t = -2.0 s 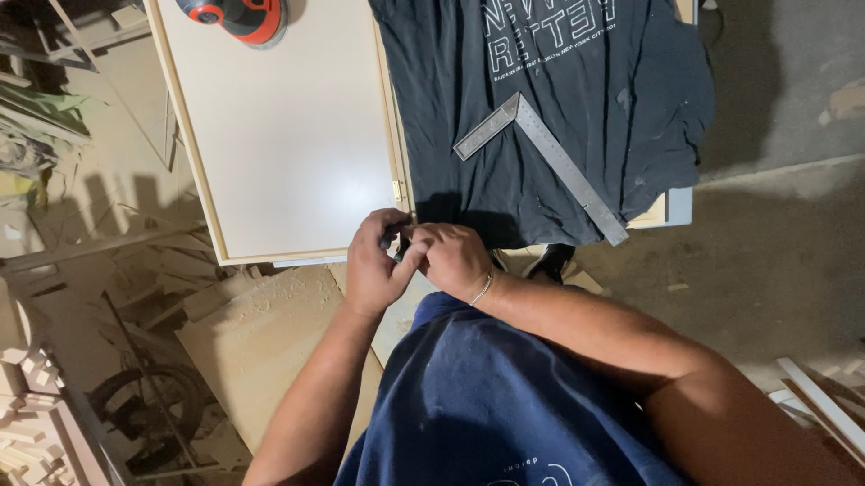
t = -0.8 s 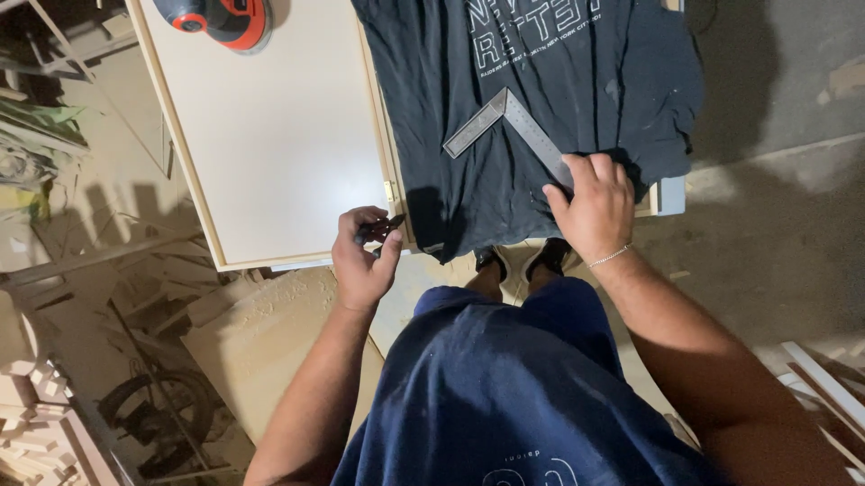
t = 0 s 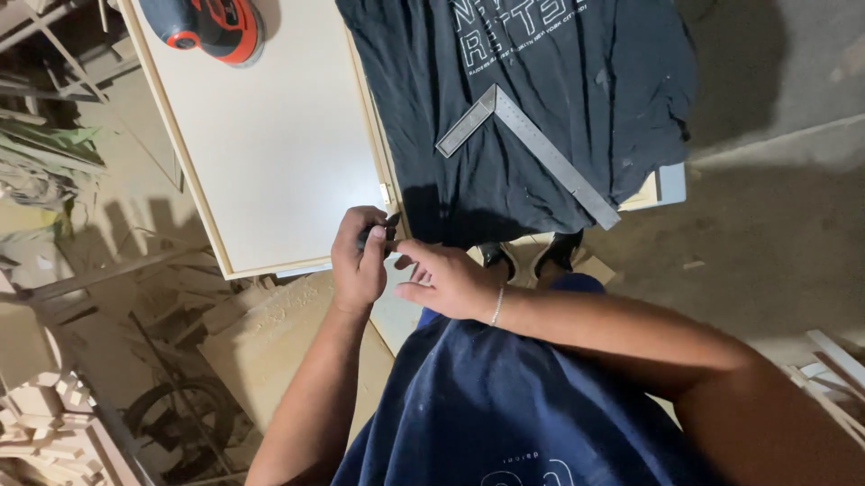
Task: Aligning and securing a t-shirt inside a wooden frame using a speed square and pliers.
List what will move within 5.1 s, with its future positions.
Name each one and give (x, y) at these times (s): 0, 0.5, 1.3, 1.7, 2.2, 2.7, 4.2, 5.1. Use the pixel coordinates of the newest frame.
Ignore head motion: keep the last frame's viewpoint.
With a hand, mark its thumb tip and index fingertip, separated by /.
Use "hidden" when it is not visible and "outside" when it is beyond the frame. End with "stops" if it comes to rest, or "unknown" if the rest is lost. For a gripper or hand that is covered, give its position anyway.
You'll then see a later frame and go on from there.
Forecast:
metal try square: (527, 131) (527, 131) (527, 131) (527, 131) (527, 131) (525, 126) (461, 197) (468, 188)
left hand: (372, 223)/(381, 222) (375, 232)/(384, 224) (402, 246)/(380, 228) (381, 224)/(378, 225) (351, 213)/(367, 220) (358, 213)/(373, 217) stops
right hand: (397, 290)/(391, 253) (396, 272)/(395, 257) (391, 261)/(390, 253) (393, 260)/(385, 256) (383, 265)/(369, 236) (532, 198)/(542, 155) (492, 246)/(479, 200) (504, 231)/(482, 191)

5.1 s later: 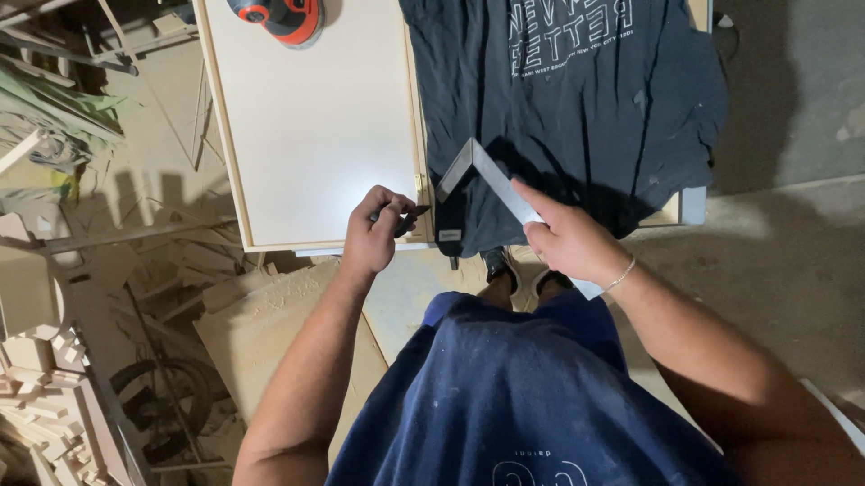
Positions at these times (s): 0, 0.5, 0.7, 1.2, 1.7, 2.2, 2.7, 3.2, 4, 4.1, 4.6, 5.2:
metal try square: (503, 186) (525, 191) (512, 194) (502, 192) (511, 195) (504, 200) (510, 188) (506, 194) (516, 179) (512, 183) (516, 183) (544, 171)
right hand: (535, 229)/(516, 191) (550, 235)/(540, 195) (541, 240)/(527, 198) (530, 235)/(514, 195) (534, 247)/(525, 204) (529, 246)/(520, 205) (532, 236)/(523, 190) (533, 237)/(518, 196) (534, 233)/(523, 191) (535, 233)/(524, 190) (535, 232)/(529, 185) (558, 224)/(556, 178)

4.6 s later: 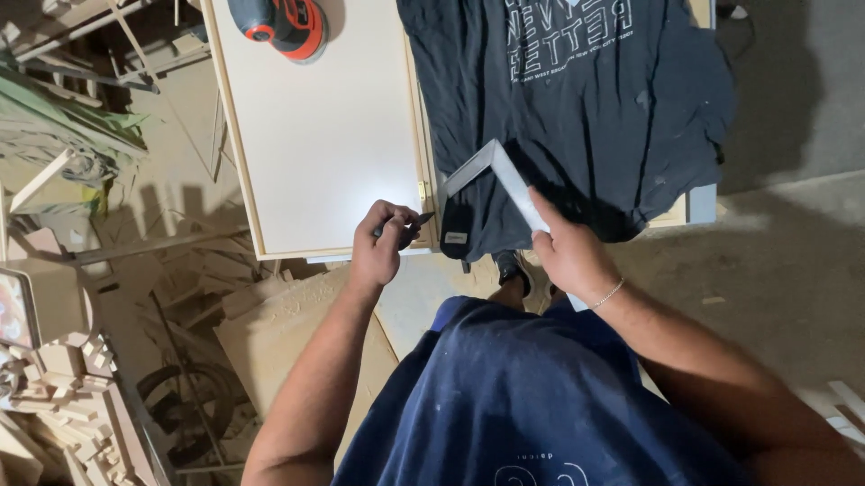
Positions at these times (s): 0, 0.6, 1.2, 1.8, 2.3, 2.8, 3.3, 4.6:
metal try square: (516, 188) (543, 175) (532, 185) (504, 202) (574, 185) (849, 190) outside outside
red-handled pliers: (414, 224) (410, 216) (475, 196) (531, 179) stops
left hand: (401, 215)/(412, 221) (391, 215)/(402, 215) (523, 258)/(513, 213) (496, 272)/(485, 235) (437, 208)/(424, 210) (469, 231)/(459, 208) (513, 183)/(491, 188) outside
right hand: (538, 236)/(531, 189) (561, 227)/(558, 181) (560, 238)/(553, 192) (539, 240)/(520, 206) (600, 244)/(595, 194) (793, 267)/(857, 212) outside outside

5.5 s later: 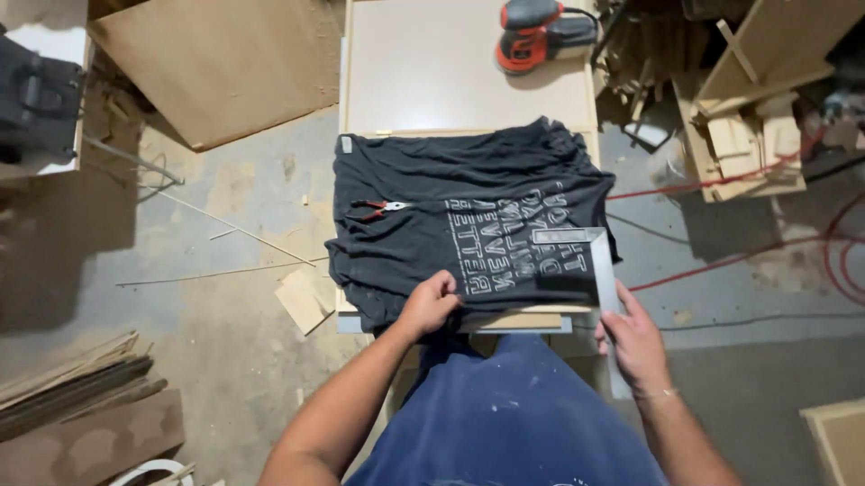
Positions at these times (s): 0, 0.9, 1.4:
metal try square: (603, 270) (533, 216) (533, 216)
left hand: (458, 297)/(451, 294) (416, 312)/(415, 305) (421, 305)/(407, 295)
right hand: (608, 312)/(617, 282) (557, 232)/(555, 223) (555, 181)/(557, 147)

